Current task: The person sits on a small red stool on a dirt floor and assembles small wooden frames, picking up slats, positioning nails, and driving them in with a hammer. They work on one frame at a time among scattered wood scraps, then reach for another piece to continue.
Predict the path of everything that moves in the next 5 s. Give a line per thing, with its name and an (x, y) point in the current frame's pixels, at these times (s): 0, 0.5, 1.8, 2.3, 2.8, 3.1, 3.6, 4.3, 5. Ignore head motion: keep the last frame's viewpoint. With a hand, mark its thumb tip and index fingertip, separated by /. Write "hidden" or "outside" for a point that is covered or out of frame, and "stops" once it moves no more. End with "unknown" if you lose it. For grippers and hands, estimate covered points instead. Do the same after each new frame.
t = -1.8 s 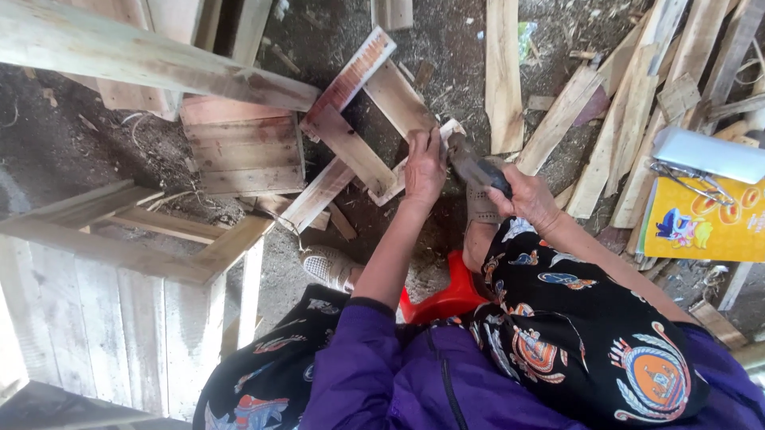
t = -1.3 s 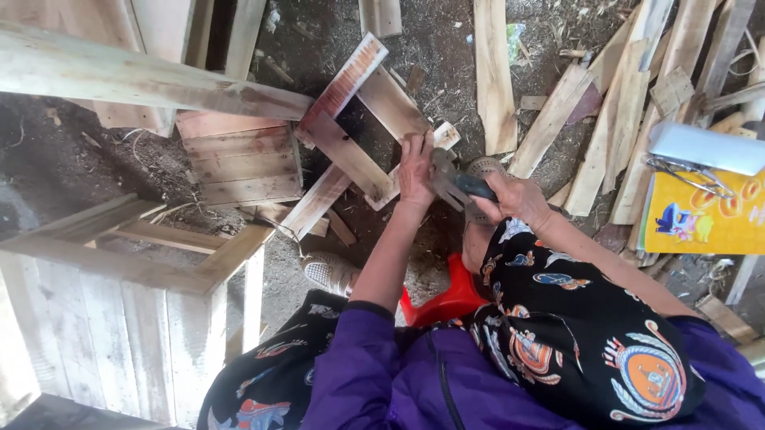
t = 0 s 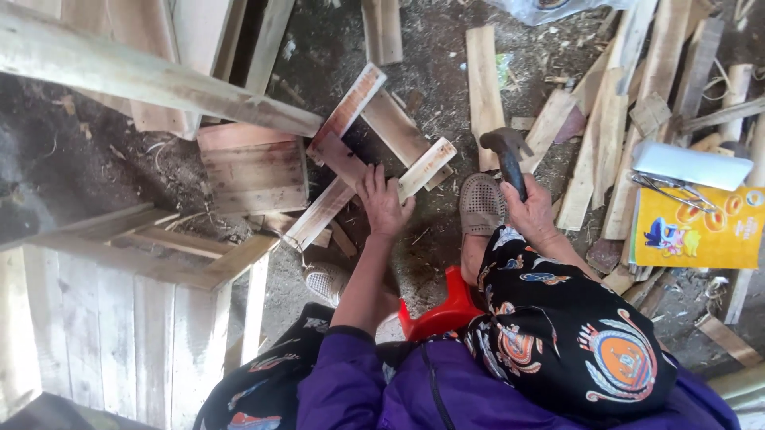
claw hammer with dark handle: (513, 174) (509, 179) (461, 154) (444, 149) (424, 129) (438, 138) (453, 138) (465, 143) (485, 129)
U-shaped wooden frame of three slats: (348, 164) (356, 193) (346, 244) (335, 213) (334, 216) (330, 232) (366, 221) (375, 227) (363, 167)
left hand: (409, 197)/(395, 183) (430, 202)/(411, 195) (418, 227)/(394, 227) (396, 180)/(363, 168) (393, 188)/(358, 165) (386, 192)/(345, 174) (424, 191)/(389, 167) (443, 206)/(408, 173) (433, 185)/(425, 138)
right hand: (506, 180)/(512, 189) (502, 184)/(507, 195) (458, 167)/(465, 158) (432, 161)/(436, 153) (412, 140)/(417, 133) (427, 148)/(433, 146) (440, 146)/(445, 139) (452, 153)/(461, 156) (471, 135)/(477, 138)

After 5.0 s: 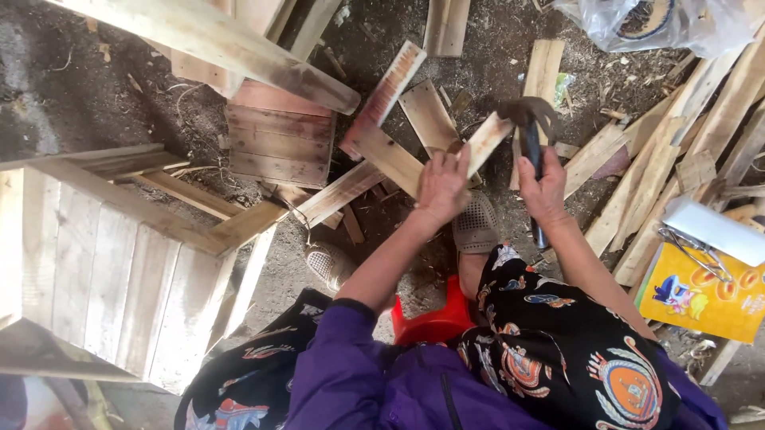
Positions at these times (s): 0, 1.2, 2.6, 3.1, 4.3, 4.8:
claw hammer with dark handle: (532, 153) (545, 153) (537, 168) (533, 172) (584, 144) (576, 157)
U-shaped wooden frame of three slats: (394, 161) (403, 141) (386, 134) (382, 137) stops
long pale wooden beam: (215, 39) (181, 16) (224, 37) stops
left hand: (462, 196)/(467, 147) (326, 63)/(308, 72) (451, 172)/(461, 133) (443, 174)/(457, 137) (441, 177)/(456, 140) (450, 175)/(455, 140)
right hand: (516, 156)/(521, 160) (534, 159)/(543, 161) (515, 174)/(525, 172) (513, 183)/(524, 177) (565, 157)/(588, 143) (581, 162)/(602, 165)

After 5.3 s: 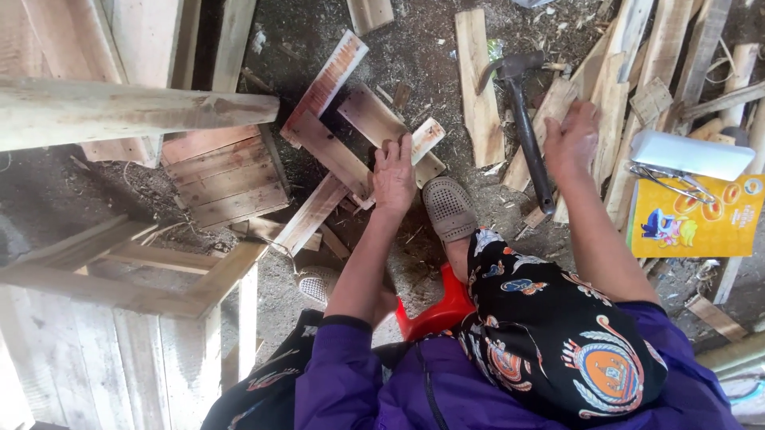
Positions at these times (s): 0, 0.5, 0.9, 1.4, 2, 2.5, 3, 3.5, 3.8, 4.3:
claw hammer with dark handle: (525, 123) (525, 123) (525, 123) (525, 123) (520, 116) (480, 170) (471, 162) (480, 171) (478, 158) (468, 171)
pale wooden slat with notched end: (480, 88) (477, 84) (432, 124) (437, 121) (430, 124) stops
right hand: (549, 122)/(571, 112) (473, 152)/(483, 116) (456, 178)/(456, 150) (460, 174)/(463, 145) (511, 142)/(526, 115) (468, 184)/(475, 183) (458, 179)/(470, 176) (475, 186)/(486, 176) (465, 174)/(481, 167) (470, 193)/(483, 180)

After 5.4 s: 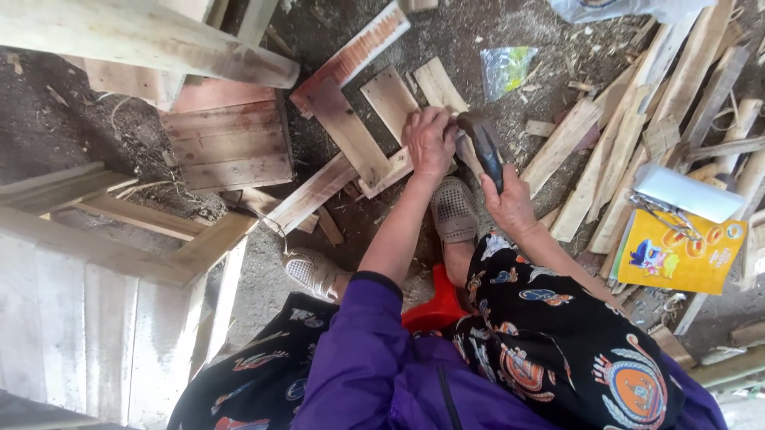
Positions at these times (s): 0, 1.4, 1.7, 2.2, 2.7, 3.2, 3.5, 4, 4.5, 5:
claw hammer with dark handle: (491, 164) (493, 138) (488, 135) (483, 131) (485, 135) (493, 131) (491, 128) (501, 131) stops
U-shaped wooden frame of three slats: (349, 131) (346, 120) (344, 120) (347, 117) stops
left hand: (457, 127)/(450, 125) (437, 128)/(435, 93) (428, 133)/(435, 102) (429, 131)/(437, 102) (433, 125)/(436, 101) (457, 99)/(455, 82) (458, 92)/(452, 92) (454, 93)/(450, 89) stops
right hand: (478, 176)/(490, 181) (480, 147)/(489, 153) (469, 148)/(486, 151) (470, 143)/(478, 148) (474, 147)/(489, 151) (482, 140)/(489, 149) (479, 140)/(485, 148) (488, 144)/(494, 152) stops

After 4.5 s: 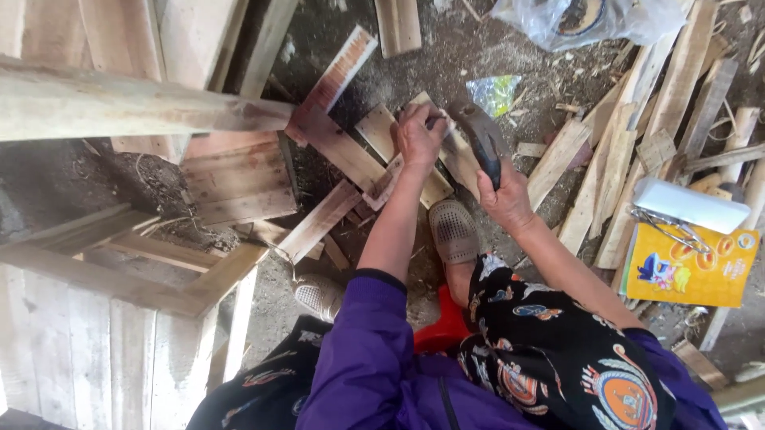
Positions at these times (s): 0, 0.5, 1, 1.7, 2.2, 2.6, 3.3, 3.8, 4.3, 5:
claw hammer with dark handle: (489, 159) (489, 158) (482, 152) (488, 162) (477, 157) (479, 157) (492, 158) (481, 164) (484, 148) (529, 159)
left hand: (445, 123)/(440, 119) (442, 125)/(442, 120) (447, 120)/(440, 126) (430, 157)/(418, 130) (423, 160)/(428, 143) (425, 162)/(430, 145) (424, 157)/(428, 141) (424, 160)/(430, 135) (424, 159)/(429, 139) (431, 168)/(440, 133)
right hand: (477, 169)/(490, 173) (479, 169)/(490, 174) (470, 163)/(477, 170) (472, 175)/(483, 180) (465, 169)/(476, 172) (463, 173)/(481, 170) (476, 173)/(492, 175) (468, 181)/(484, 180) (469, 163)/(487, 164) (510, 170)/(514, 181)

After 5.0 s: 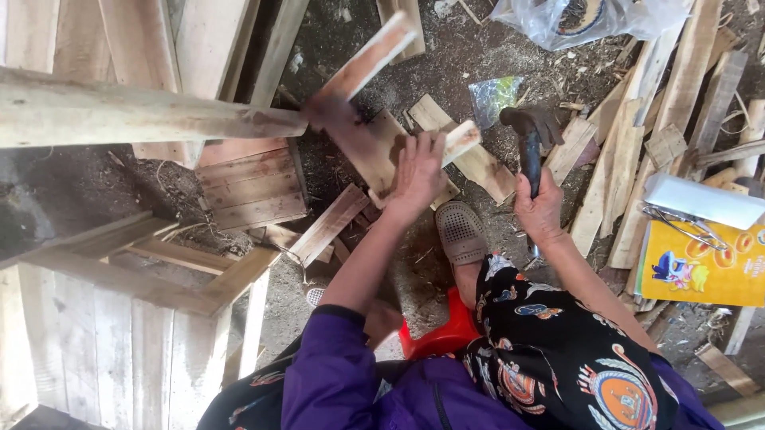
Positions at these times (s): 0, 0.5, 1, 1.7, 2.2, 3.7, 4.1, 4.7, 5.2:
claw hammer with dark handle: (531, 161) (530, 159) (503, 161) (500, 159) (515, 159) (502, 213) (509, 208) (486, 222) (476, 222)
U-shaped wooden frame of three slats: (356, 146) (379, 62) (376, 61) (377, 65) (377, 69) (352, 198) (356, 195) (349, 194) (348, 192)
short brown slat with nail holes: (400, 153) (400, 153) (400, 153) (400, 153) (400, 153) (401, 166) (421, 152) stops
left hand: (435, 173)/(443, 138) (415, 140)/(444, 120) (427, 132)/(443, 107) (425, 132)/(433, 113) (430, 128)/(433, 114) (434, 194)/(386, 160) (431, 176)/(400, 144) (418, 211)/(416, 183) (413, 215)/(416, 177)
right hand: (512, 173)/(516, 183) (515, 172)/(519, 182) (487, 175)/(498, 179) (482, 178)/(497, 174) (489, 172)/(498, 179) (497, 223)/(506, 227) (504, 218)/(513, 221) (480, 230)/(492, 214) (476, 238)/(487, 220)

